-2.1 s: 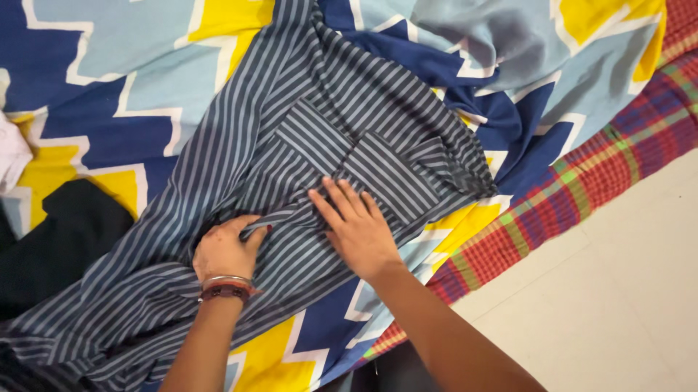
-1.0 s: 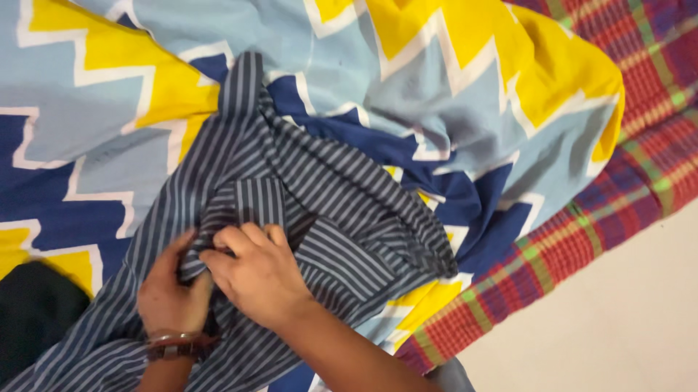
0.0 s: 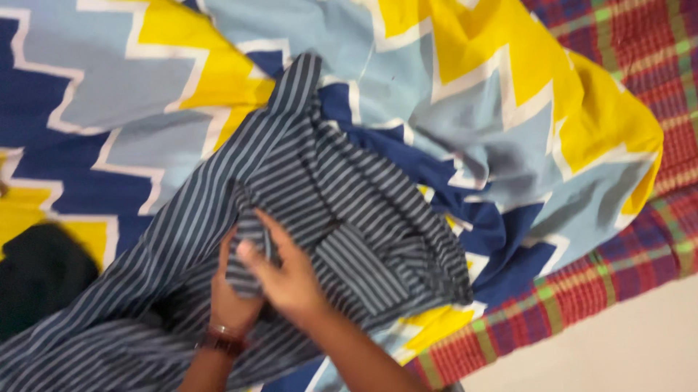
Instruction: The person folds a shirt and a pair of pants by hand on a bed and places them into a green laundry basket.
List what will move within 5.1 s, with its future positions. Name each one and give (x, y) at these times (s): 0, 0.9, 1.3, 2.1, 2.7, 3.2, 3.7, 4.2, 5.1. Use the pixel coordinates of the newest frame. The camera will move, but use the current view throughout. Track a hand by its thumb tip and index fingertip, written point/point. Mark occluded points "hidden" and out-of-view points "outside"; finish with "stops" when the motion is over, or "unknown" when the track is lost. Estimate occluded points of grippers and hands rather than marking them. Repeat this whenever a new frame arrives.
blue-grey striped shirt: (234, 278) (246, 263) (232, 271) (246, 282) (226, 276) (224, 270) (239, 270) (233, 272) (229, 283)
left hand: (264, 260)/(242, 223) (189, 264)/(184, 243) (236, 282)/(216, 253) (219, 255)/(220, 246) (246, 224)/(229, 186) (248, 175)/(203, 150) (281, 222)/(288, 211) (289, 138)/(275, 139) (314, 158)/(301, 116)
right hand: (246, 246)/(257, 212) (250, 250)/(237, 239) (229, 251)/(244, 213) (283, 253)/(259, 230) (276, 240)/(270, 207) (290, 242)/(281, 222) (294, 193)/(312, 170) (311, 186)/(309, 187) (320, 200)/(321, 198)

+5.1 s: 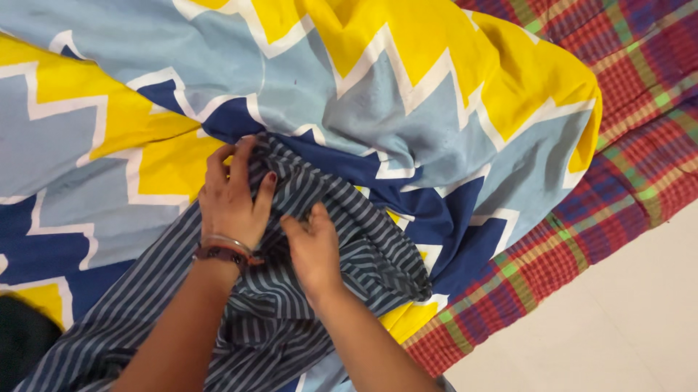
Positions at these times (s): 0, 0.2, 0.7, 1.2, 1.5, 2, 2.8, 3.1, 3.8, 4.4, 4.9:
blue-grey striped shirt: (207, 314) (215, 310) (216, 297) (216, 310) (217, 313) (223, 325) (225, 310) (237, 301) (248, 283) (243, 295) (248, 300)
left hand: (271, 177)/(250, 138) (272, 197)/(233, 151) (258, 307)/(218, 251) (224, 266)/(206, 246) (208, 252)/(208, 244) (268, 240)/(246, 211) (236, 260)/(214, 229) (216, 307)/(213, 306) (190, 329)/(175, 308) (151, 337)/(141, 337) (125, 336)/(121, 342)
right hand: (285, 217)/(290, 213) (286, 236)/(320, 201) (290, 221)/(305, 197) (267, 249)/(307, 190) (291, 249)/(293, 210) (295, 253)/(284, 238) (243, 294)/(223, 260) (245, 322)/(233, 302) (185, 332)/(176, 309) (180, 332)/(161, 304) (196, 300)/(180, 288)

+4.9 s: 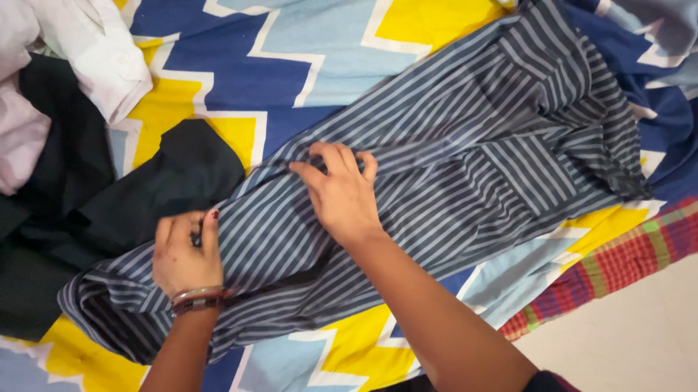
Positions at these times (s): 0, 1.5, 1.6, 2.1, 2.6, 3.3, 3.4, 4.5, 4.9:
blue-grey striped shirt: (365, 201) (409, 190) (424, 187) (495, 160) (478, 166) (377, 226) (346, 236) (338, 263) (355, 262)
left hand: (214, 213)/(205, 220) (483, 132)/(490, 92) (515, 111)/(524, 76) (542, 67)/(543, 53) (542, 59)/outside (480, 96)/(437, 72) (439, 107)/(404, 74) (379, 167)/(385, 113) (443, 169)/(431, 148)
right hand: (312, 185)/(294, 166) (496, 157)/(496, 119) (521, 155)/(525, 109) (608, 96)/(621, 54) (603, 88)/(638, 57) (505, 184)/(533, 108) (490, 199)/(500, 119) (416, 268)/(408, 224) (481, 240)/(489, 177)

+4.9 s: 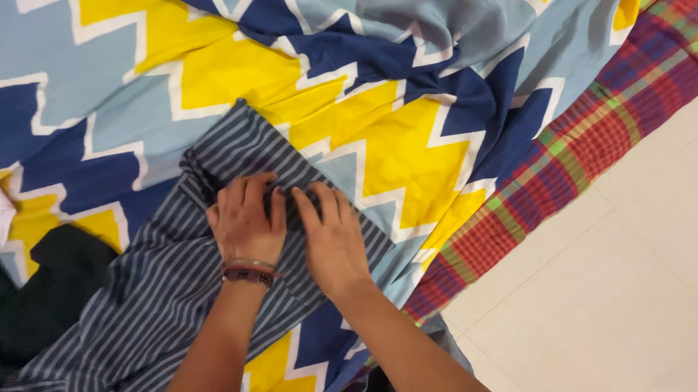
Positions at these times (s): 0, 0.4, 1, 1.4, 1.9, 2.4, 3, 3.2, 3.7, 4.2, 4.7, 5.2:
blue-grey striped shirt: (218, 278) (210, 272) (198, 272) (211, 275) (211, 273) (208, 281) (209, 272) (221, 254) (236, 253) (248, 259) (224, 251) (239, 257)
left hand: (277, 193)/(270, 181) (314, 183)/(277, 191) (227, 230)/(221, 221) (202, 268)/(187, 269) (202, 228)/(157, 197) (189, 231)/(178, 230) (203, 272)/(182, 246) (204, 297)/(179, 281) (222, 331)/(203, 325) (228, 338)/(166, 361) (220, 318)/(171, 320) (233, 294)/(228, 273)
right hand: (320, 233)/(299, 189) (313, 223)/(324, 191) (239, 292)/(231, 246) (233, 294)/(211, 266) (232, 296)/(213, 269) (231, 305)/(212, 280) (222, 299)/(208, 271) (206, 307)/(184, 284) (216, 301)/(192, 295) (235, 301)/(198, 295) (174, 287)/(179, 265) (275, 250)/(271, 229)

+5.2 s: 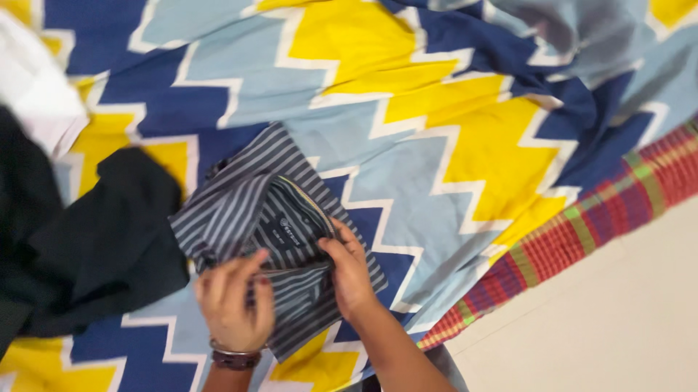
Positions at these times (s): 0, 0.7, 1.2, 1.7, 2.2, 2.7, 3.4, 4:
blue-grey striped shirt: (281, 240) (277, 256) (289, 255) (289, 255) (309, 244) (307, 240) (292, 279) hidden
left hand: (270, 279)/(270, 256) (267, 260)/(252, 225) (270, 269)/(261, 228) (249, 261)/(246, 220) (265, 260)/(204, 229) (268, 254)/(212, 251) (234, 273)/(222, 276) unknown
right hand: (321, 240)/(315, 217) (309, 246)/(294, 224) (284, 271)/(281, 240) (259, 303)/(275, 252) (322, 304)/(303, 292) (331, 259)/(323, 226) (345, 276)/(391, 241) unknown

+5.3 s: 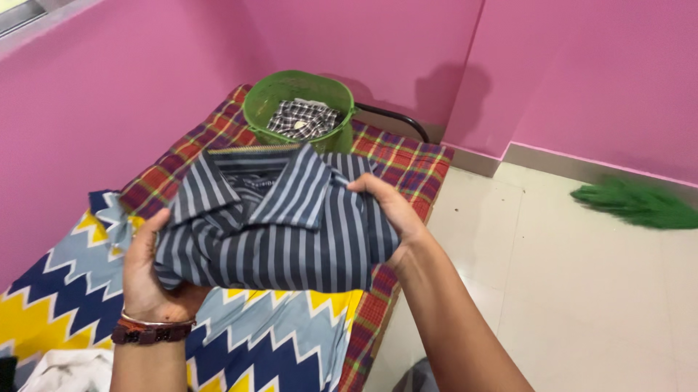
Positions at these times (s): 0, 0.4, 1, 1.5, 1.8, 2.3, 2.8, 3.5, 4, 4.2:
blue-grey striped shirt: (275, 221) (334, 163) (337, 114) (328, 98) (321, 95) (311, 109) stops
left hand: (157, 210)/(194, 199) (263, 144)/(278, 141) (291, 110)/(290, 108) (296, 95)/(285, 84) (326, 115)/(304, 98) (325, 130)/(310, 112) (310, 92)/(293, 88) (282, 76)/(274, 72) (249, 209)/(236, 203) (202, 289)/(191, 279)
right hand: (352, 187)/(337, 194) (393, 137)/(379, 147) (378, 92)/(372, 93) (347, 106)/(353, 102) (334, 99)/(352, 76) (324, 116)/(323, 103) (324, 68)/(320, 76) (343, 37)/(326, 46) (296, 143)/(281, 145) (261, 192)/(246, 194)

